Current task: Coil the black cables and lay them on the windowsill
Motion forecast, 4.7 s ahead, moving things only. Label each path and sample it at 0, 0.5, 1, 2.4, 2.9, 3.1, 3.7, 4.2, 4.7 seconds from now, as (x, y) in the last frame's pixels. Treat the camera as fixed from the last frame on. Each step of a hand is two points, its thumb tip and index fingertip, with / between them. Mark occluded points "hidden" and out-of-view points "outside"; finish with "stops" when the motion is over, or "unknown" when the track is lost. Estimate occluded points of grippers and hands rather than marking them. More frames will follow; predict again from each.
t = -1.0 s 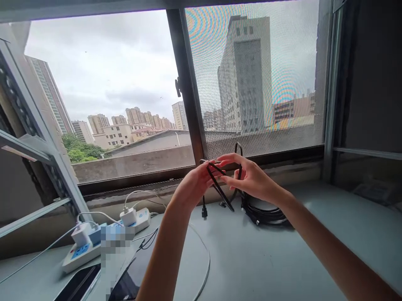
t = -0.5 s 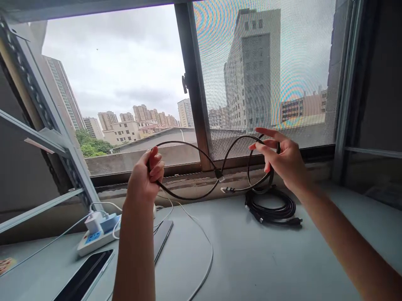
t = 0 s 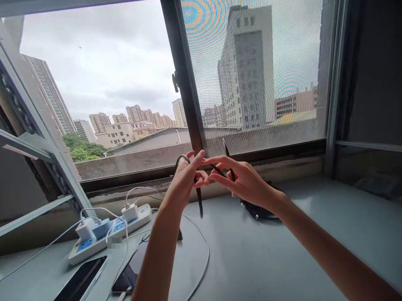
black cable: (210, 174) (224, 175) (215, 172) (215, 185) (226, 181) (224, 172) (222, 169) (218, 181) (235, 188)
left hand: (205, 151)/(198, 154) (182, 155)/(176, 150) (165, 154)/(157, 149) (212, 150)/(212, 163) (195, 144)/(194, 150) (215, 155)/(202, 142) (202, 155)/(207, 163) (195, 161)/(191, 176) (212, 160)/(207, 173)
right hand: (214, 175)/(206, 162) (264, 129)/(263, 111) (257, 129)/(253, 138) (214, 184)/(212, 160) (233, 159)/(228, 155) (240, 155)/(234, 150) (239, 158)/(233, 157) (227, 162)/(228, 147) (226, 161)/(219, 151)

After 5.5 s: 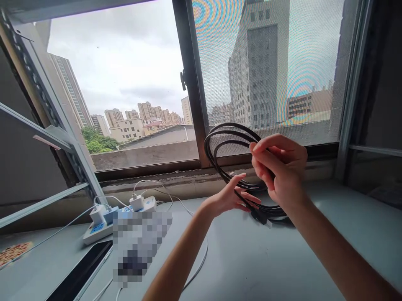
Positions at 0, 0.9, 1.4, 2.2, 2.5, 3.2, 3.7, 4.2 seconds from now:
black cable: (236, 161) (233, 154) (233, 159) (231, 177) (239, 181) (231, 177) (229, 182) (238, 188)
left hand: (244, 175)/(260, 197) (212, 168)/(213, 156) (208, 172)/(215, 164) (214, 178)/(219, 171) (226, 165)/(228, 173) (217, 151)/(207, 170) (210, 160)/(203, 171) (215, 161)/(208, 176)
right hand: (250, 148)/(253, 155) (251, 140)/(248, 126) (246, 141)/(249, 117) (229, 158)/(224, 150) (234, 155)/(230, 150) (233, 153)/(234, 142) (229, 164)/(239, 174) (231, 163)/(230, 173)

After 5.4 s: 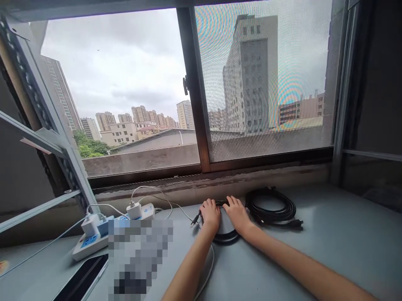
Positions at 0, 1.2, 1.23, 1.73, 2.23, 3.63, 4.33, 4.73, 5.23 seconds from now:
black cable: (271, 204) (271, 204) (271, 204) (271, 204) (275, 202) (270, 186) hidden hidden hidden
left hand: (217, 207)/(214, 204) (217, 207)/(213, 201) (217, 207)/(213, 201) (216, 206)/(213, 202) (217, 205)/(214, 201) (212, 164)/(216, 170) (244, 160)/(248, 175) (238, 152)/(242, 163) (237, 162)/(237, 149)
right hand: (229, 209)/(223, 208) (226, 211)/(224, 209) (226, 211)/(224, 209) (238, 186)/(235, 186) (274, 185)/(276, 183) (247, 159)/(246, 153) (243, 154)/(234, 151) (253, 149)/(246, 181) (248, 153)/(236, 159)

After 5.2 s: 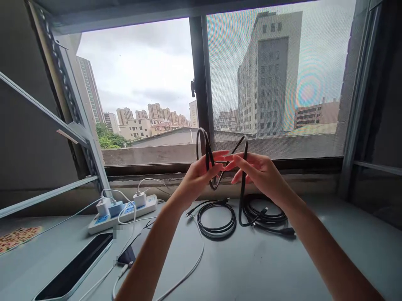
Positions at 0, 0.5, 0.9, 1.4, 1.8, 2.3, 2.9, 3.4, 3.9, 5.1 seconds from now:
black cable: (223, 171) (190, 168) (177, 186) (184, 182) (184, 195) (201, 193) (202, 183) (189, 171) (191, 166) (188, 169)
left hand: (225, 164)/(228, 153) (163, 141)/(175, 142) (176, 155)/(186, 177) (190, 151)/(185, 181) (190, 152)/(183, 184) (203, 161)/(207, 204) (214, 182)/(209, 194) (138, 149)/(145, 161) (140, 147)/(136, 161) (126, 143)/(133, 161)
right hand: (235, 157)/(227, 161) (257, 145)/(241, 141) (169, 174)/(170, 155) (176, 192)/(182, 176) (183, 177)/(192, 182) (201, 170)/(218, 181) (214, 157)/(218, 170) (217, 147)/(226, 141) (223, 145)/(233, 137) (221, 154)/(224, 143)

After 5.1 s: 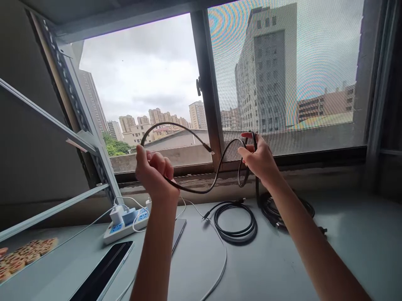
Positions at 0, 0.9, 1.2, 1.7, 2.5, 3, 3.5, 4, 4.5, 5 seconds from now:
black cable: (210, 167) (226, 180) (221, 177) (209, 176) (221, 184) (218, 190) (229, 184) (227, 168) (217, 172) (233, 180)
left hand: (141, 144)/(151, 162) (218, 148)/(228, 158) (206, 143)/(219, 155) (184, 143)/(189, 158) (205, 145)/(212, 168) (201, 145)/(210, 168) (196, 143)/(200, 149) (215, 156)/(220, 171) (198, 153)/(192, 171) (218, 154)/(209, 172)
right hand: (240, 149)/(241, 138) (226, 152)/(227, 132) (216, 160)/(215, 144) (219, 146)/(217, 151) (212, 161)/(210, 163) (211, 181)/(219, 183) (224, 161)/(221, 154) (238, 143)/(236, 131) (223, 158)/(229, 138) (232, 150)/(218, 137)

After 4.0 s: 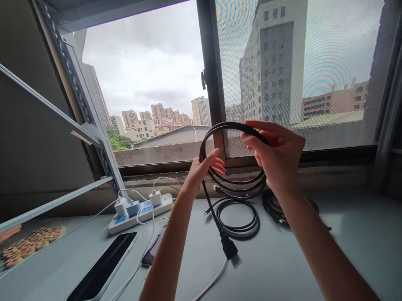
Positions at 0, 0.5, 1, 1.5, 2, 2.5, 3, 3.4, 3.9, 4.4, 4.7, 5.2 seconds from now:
black cable: (232, 162) (221, 167) (239, 175) (248, 153) (264, 135) (238, 149) (219, 154) (218, 159) (240, 155) (205, 258) outside (255, 294)
left hand: (220, 150)/(224, 166) (202, 147)/(196, 165) (223, 148)/(214, 166) (251, 170)/(254, 191) (247, 158)/(260, 162) (223, 149)/(219, 147) (199, 142)/(206, 144) (203, 143)/(206, 147) (236, 163)/(224, 185) (165, 287)/outside outside (211, 256)/(216, 276)
right hand: (245, 136)/(243, 125) (228, 152)/(234, 132) (240, 144)/(225, 130) (254, 131)/(239, 124) (289, 107)/(291, 110) (255, 131)/(253, 125) (224, 145)/(237, 123) (229, 140)/(234, 115) (243, 139)/(245, 119) (230, 223)/(228, 218) outside/(245, 292) (275, 278)/(261, 281)

